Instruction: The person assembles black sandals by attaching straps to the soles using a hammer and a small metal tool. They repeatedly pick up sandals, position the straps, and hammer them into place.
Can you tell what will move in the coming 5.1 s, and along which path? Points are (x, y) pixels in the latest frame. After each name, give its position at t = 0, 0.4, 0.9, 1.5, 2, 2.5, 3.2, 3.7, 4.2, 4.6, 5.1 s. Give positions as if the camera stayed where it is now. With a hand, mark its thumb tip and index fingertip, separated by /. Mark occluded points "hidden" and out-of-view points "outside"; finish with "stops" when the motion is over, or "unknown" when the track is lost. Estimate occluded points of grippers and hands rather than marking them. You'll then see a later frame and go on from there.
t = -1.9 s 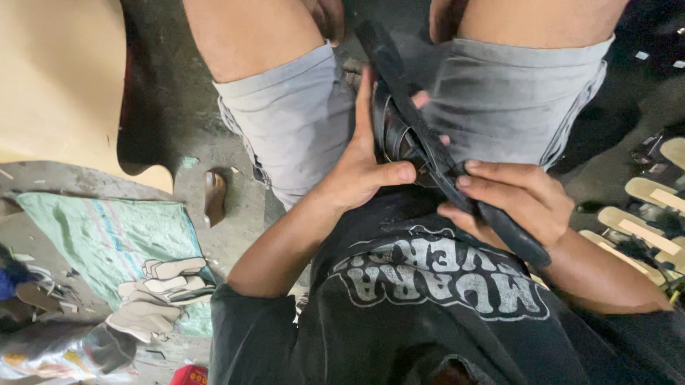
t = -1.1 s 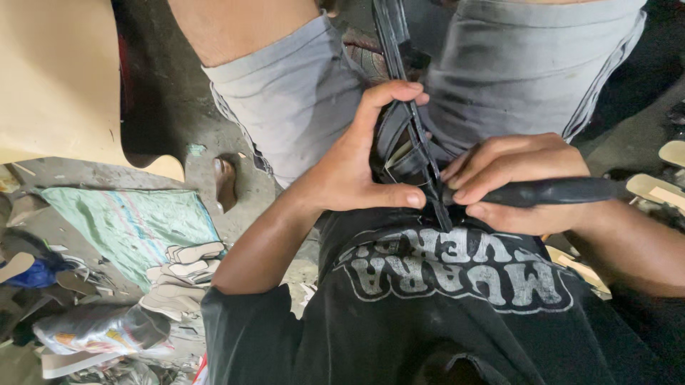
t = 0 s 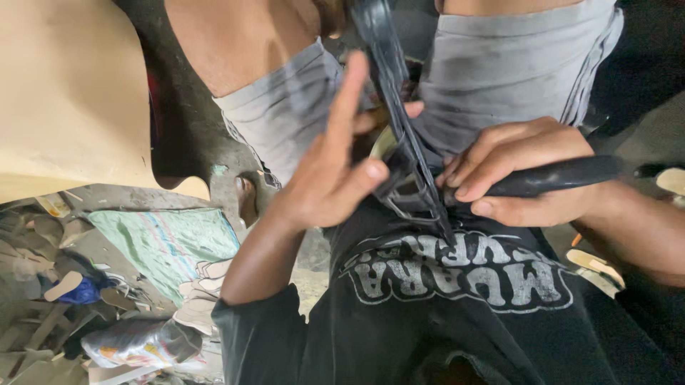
black strapped sandal: (405, 128) (397, 132) (398, 143) (402, 151) (410, 154) (391, 142) outside outside outside hidden hidden
black-handled hammer: (535, 180) (526, 191) (528, 194) (528, 174) (535, 179) (502, 152) (538, 151) stops
left hand: (397, 171)/(357, 69) (408, 206)/(377, 88) (405, 194)/(368, 62) (395, 179)/(358, 78) (407, 187)/(380, 92) (393, 184)/(322, 6) (341, 35)/outside (232, 6)/outside outside outside outside
right hand: (476, 207)/(468, 195) (470, 215)/(463, 202) (466, 215)/(453, 204) (458, 198)/(450, 183) (464, 209)/(449, 195) (509, 185)/(472, 133) (611, 116)/outside (593, 2)/outside outside unknown

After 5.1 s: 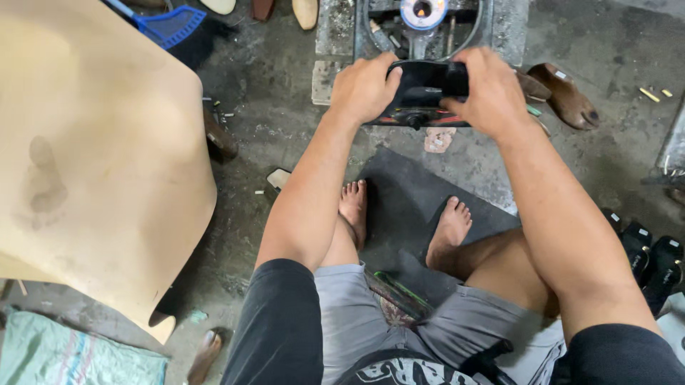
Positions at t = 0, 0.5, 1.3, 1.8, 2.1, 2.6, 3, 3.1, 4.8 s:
black rubber outsole: (428, 81) (459, 27) (444, 68) (395, 38) (380, 40) (519, 248) (490, 286) stops
left hand: (396, 71)/(393, 63) (381, 51)/(351, 10) (396, 106)/(395, 77) (382, 64)/(369, 53) (378, 55)/(360, 42) (273, 149)/(268, 158) (324, 190)/(309, 182) (318, 186)/(305, 179) (436, 169)/(441, 139)
right hand: (444, 103)/(455, 56) (471, 61)/(505, 21) (474, 91)/(486, 40) (491, 65)/(516, 38) (499, 64)/(523, 41) (510, 266)/(516, 244) (570, 281)/(587, 272) (578, 280)/(595, 272) unknown

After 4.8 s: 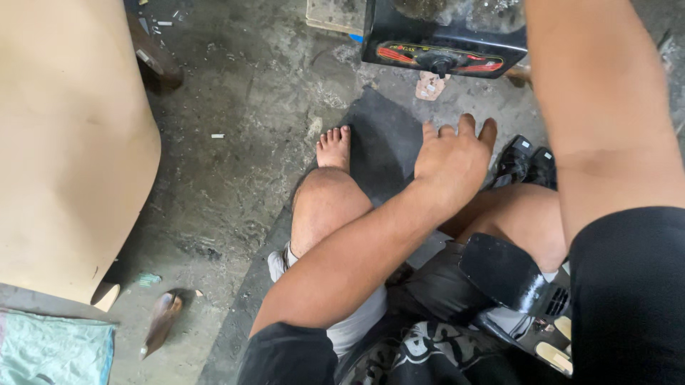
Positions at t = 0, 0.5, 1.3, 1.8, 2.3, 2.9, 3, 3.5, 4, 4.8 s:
black rubber outsole: (501, 272) (501, 272) (501, 272) outside (457, 374) outside outside (446, 384) (428, 346) (490, 350)
black strapped sandal upper with tan underside: hidden hidden (487, 322) (449, 333) (445, 362) outside outside (429, 365) (446, 316) (470, 324)
left hand: (472, 156)/(485, 119) (489, 176)/(506, 121) (470, 281)/(463, 237) (445, 315)/(443, 273) (409, 351)/(444, 302) (427, 369)/(460, 326) (438, 378)/(463, 328) (447, 380)/(453, 331) (390, 324)/(385, 282) (442, 381)/(402, 364)

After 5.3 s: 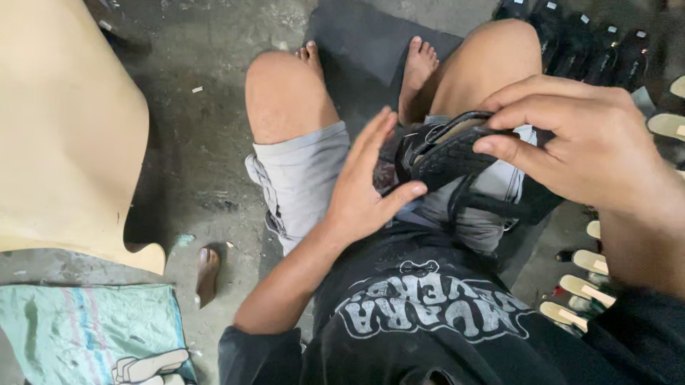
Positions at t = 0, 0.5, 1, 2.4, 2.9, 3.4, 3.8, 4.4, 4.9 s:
black rubber outsole: (455, 158) (431, 144) (428, 155) (418, 135) (407, 132) (418, 134) (425, 136) (447, 133) (561, 155)
black strapped sandal upper with tan underside: (437, 137) (425, 128) (423, 155) (399, 165) (406, 144) (416, 145) (423, 145) (446, 138) (551, 183)
left hand: (425, 188)/(405, 138) (410, 141)/(404, 131) (431, 121)/(432, 96) (326, 94)/(320, 55) (440, 161)/(444, 127) (451, 153)/(460, 132) (452, 153)/(457, 137) (451, 144)/(450, 130) (532, 222)/(548, 166)
right hand: (480, 145)/(496, 121) (448, 126)/(468, 104) (446, 118)/(464, 111) (476, 180)/(490, 124) (458, 157)/(465, 134) (459, 155)/(471, 130) (472, 158)/(477, 134) (506, 147)/(497, 124) (584, 259)/(604, 189)

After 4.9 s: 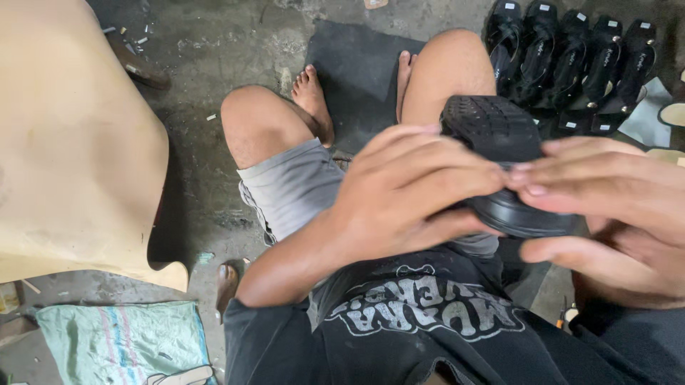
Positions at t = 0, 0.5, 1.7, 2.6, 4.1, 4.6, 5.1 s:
black-handled hammer: (463, 213) (463, 213) (463, 213) (463, 213) (452, 223) (444, 224) (449, 211)
black rubber outsole: (503, 160) (404, 178) (396, 137) (395, 167) (382, 197) (381, 206) (388, 207)
black strapped sandal upper with tan underside: (498, 187) (406, 191) (412, 146) (391, 162) (367, 196) (365, 205) (370, 206)
left hand: (482, 225)/(483, 172) (384, 210)/(351, 181) (337, 178)/(340, 147) (364, 162)/(376, 158) (390, 243)/(362, 156) (383, 223)/(363, 164) (385, 218)/(369, 165)
right hand: (544, 258)/(548, 190) (420, 186)/(416, 144) (429, 213)/(434, 192) (445, 175)/(436, 159) (421, 244)/(413, 235) (409, 234)/(407, 222) (410, 223)/(407, 210)

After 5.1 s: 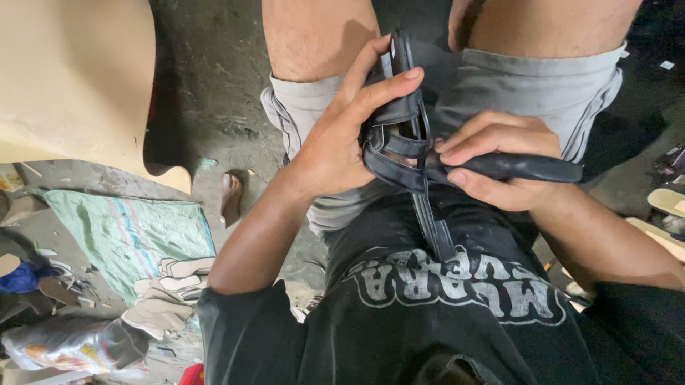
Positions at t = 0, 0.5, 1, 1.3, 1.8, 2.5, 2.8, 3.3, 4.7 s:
black-handled hammer: (508, 167) (521, 153) (528, 152) (507, 158) (571, 182) hidden hidden (543, 224) (537, 240)
black rubber outsole: (424, 150) (425, 149) (421, 157) (417, 160) (433, 129) (458, 139) (479, 151) (438, 194) (430, 132)
black strapped sandal upper with tan underside: (400, 144) (403, 142) (400, 150) (396, 155) (408, 136) (431, 152) (443, 145) (415, 185) (411, 136)
left hand: (416, 161)/(410, 86) (399, 177)/(404, 80) (410, 146)/(399, 52) (411, 137)/(400, 60) (422, 138)/(417, 42) (454, 165)/(463, 129) (468, 203)/(482, 93) (440, 220)/(457, 170) (436, 183)/(381, 70)
right hand: (450, 174)/(448, 156) (454, 161)/(455, 142) (454, 153)/(451, 137) (447, 142)/(445, 123) (480, 143)/(481, 122) (498, 175)/(501, 152) (531, 202)/(533, 185) (476, 219)/(473, 207) (451, 222)/(478, 196)

